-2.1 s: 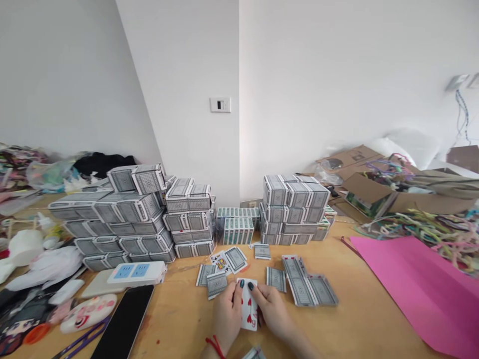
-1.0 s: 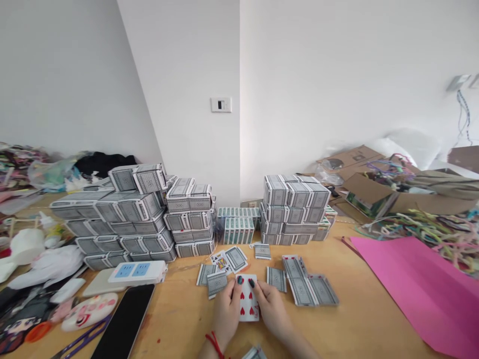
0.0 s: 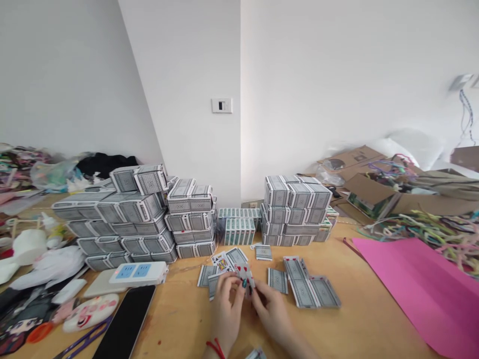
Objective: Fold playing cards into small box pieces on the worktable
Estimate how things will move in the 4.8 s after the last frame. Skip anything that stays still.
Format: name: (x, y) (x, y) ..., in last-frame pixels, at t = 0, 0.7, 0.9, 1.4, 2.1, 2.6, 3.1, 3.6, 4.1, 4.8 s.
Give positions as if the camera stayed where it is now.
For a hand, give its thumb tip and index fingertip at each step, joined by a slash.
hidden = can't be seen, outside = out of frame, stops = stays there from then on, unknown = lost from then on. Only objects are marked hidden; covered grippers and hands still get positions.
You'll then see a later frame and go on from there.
six of hearts playing card: (244, 281) (244, 282) (244, 282) (245, 287) (251, 278) (254, 293) (244, 284) (250, 297) (252, 298) (246, 298)
left hand: (241, 286)/(241, 284) (243, 287)/(246, 292) (241, 286)/(245, 292) (241, 285)/(242, 285) (241, 284)/(244, 279) (246, 285)/(242, 277) (235, 278)/(231, 279) (239, 282)/(239, 282) (242, 284)/(243, 281) (238, 283)/(239, 276)
right hand: (251, 291)/(244, 294) (255, 284)/(249, 284) (253, 286)/(252, 296) (252, 287)/(251, 296) (257, 279)/(255, 286) (252, 290)/(253, 305) (258, 278)/(252, 285) (253, 283)/(249, 285) (256, 282)/(255, 284) (254, 283)/(250, 284)

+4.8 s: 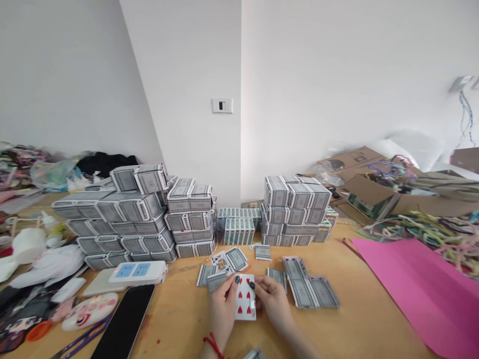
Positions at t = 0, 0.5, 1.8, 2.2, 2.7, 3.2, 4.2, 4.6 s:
six of hearts playing card: (245, 297) (248, 293) (248, 299) (252, 304) (249, 305) (247, 309) (247, 303) (243, 303)
left hand: (237, 283)/(239, 276) (239, 286)/(240, 273) (240, 286)/(245, 279) (242, 289)/(246, 287) (241, 291)/(246, 288) (239, 293)/(245, 294) (246, 284)/(243, 290) (242, 283)/(243, 288)

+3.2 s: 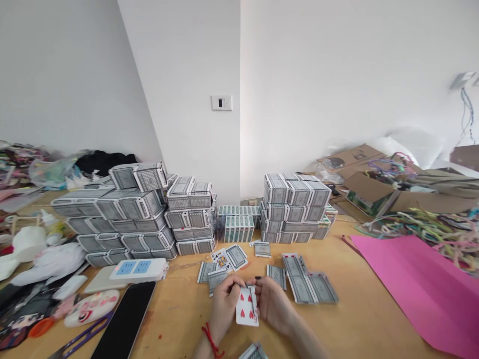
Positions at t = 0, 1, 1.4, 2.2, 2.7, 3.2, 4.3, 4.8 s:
six of hearts playing card: (247, 305) (247, 299) (243, 299) (247, 299) (247, 297) (246, 302) (253, 317) (254, 314)
left hand: (239, 289)/(245, 290) (246, 281)/(244, 286) (242, 280)/(243, 285) (245, 281)/(247, 281) (246, 283)/(246, 282) (243, 284)/(245, 283) (251, 295)/(249, 304) (249, 289)/(246, 294)
right hand: (257, 283)/(252, 285) (251, 280)/(248, 288) (249, 283)/(246, 286) (249, 284)/(247, 286) (247, 283)/(247, 287) (251, 287)/(251, 289) (252, 287)/(256, 299) (254, 286)/(257, 295)

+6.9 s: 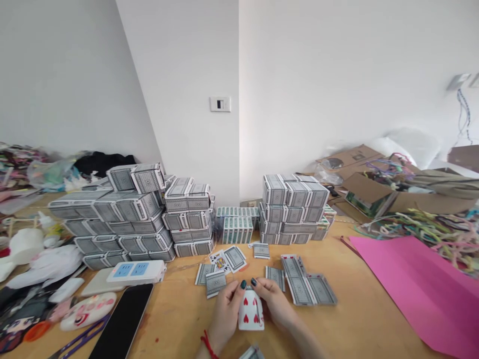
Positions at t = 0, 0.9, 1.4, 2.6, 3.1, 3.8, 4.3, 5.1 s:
six of hearts playing card: (251, 309) (244, 289) (243, 291) (249, 291) (245, 286) (245, 286) (243, 287) (239, 285)
left hand: (245, 286)/(244, 299) (233, 280)/(236, 274) (233, 280)/(235, 274) (243, 287)/(247, 285) (239, 283)/(241, 281) (240, 281)/(239, 281) (237, 281)/(236, 281) (232, 279)/(233, 272)
right hand: (253, 282)/(258, 297) (253, 279)/(250, 283) (251, 282)/(247, 282) (250, 284)/(254, 279) (251, 282)/(251, 275) (258, 275)/(255, 269) (252, 282)/(243, 274) (260, 277)/(260, 274)

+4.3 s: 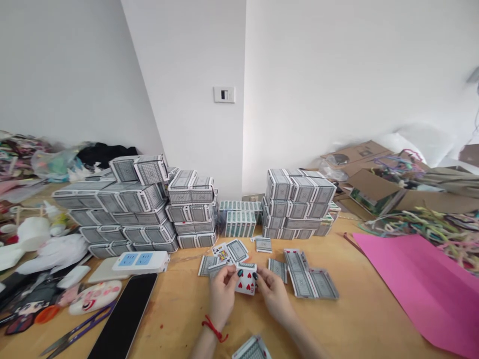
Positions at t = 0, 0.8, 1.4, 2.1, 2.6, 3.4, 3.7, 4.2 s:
six of hearts playing card: (245, 279) (242, 278) (242, 268) (243, 274) (245, 277) (248, 280) (249, 282) (251, 283)
red diamonds playing card: hidden (260, 263) (252, 266) (251, 270) (256, 274) (256, 279) (257, 283) (259, 284)
left hand: (239, 273)/(239, 273) (235, 271)/(235, 264) (241, 274)/(242, 259) (244, 275)/(248, 265) (247, 276)/(252, 271) (250, 279)/(250, 264) (249, 275)/(251, 269) (252, 275)/(253, 272)
right hand: (255, 275)/(246, 267) (263, 270)/(263, 268) (252, 284)/(243, 279) (251, 285)/(241, 289) (249, 294)/(241, 302) (263, 269)/(258, 264) (262, 269)/(255, 267) (263, 268)/(259, 272)

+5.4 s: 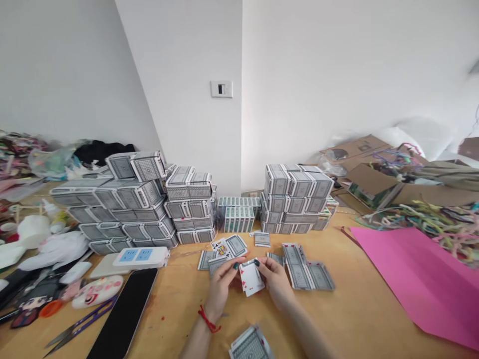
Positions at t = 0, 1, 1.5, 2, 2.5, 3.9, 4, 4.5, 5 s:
six of hearts playing card: (252, 275) (244, 284) (244, 282) (246, 269) (249, 273) (251, 287) stops
red diamonds playing card: (251, 277) (243, 287) (242, 284) (245, 271) (249, 279) (249, 274) stops
left hand: (239, 266)/(245, 261) (240, 266)/(241, 266) (240, 267)/(239, 272) (235, 263)/(240, 262) (245, 275)/(247, 275) (244, 271)/(246, 266) (243, 271)/(245, 266) (241, 271)/(245, 262) (241, 270)/(245, 261)
right hand: (258, 262)/(255, 264) (250, 270)/(254, 278) (250, 269)/(253, 276) (254, 264)/(255, 270) (251, 271)/(250, 263) (256, 265)/(256, 267) stops

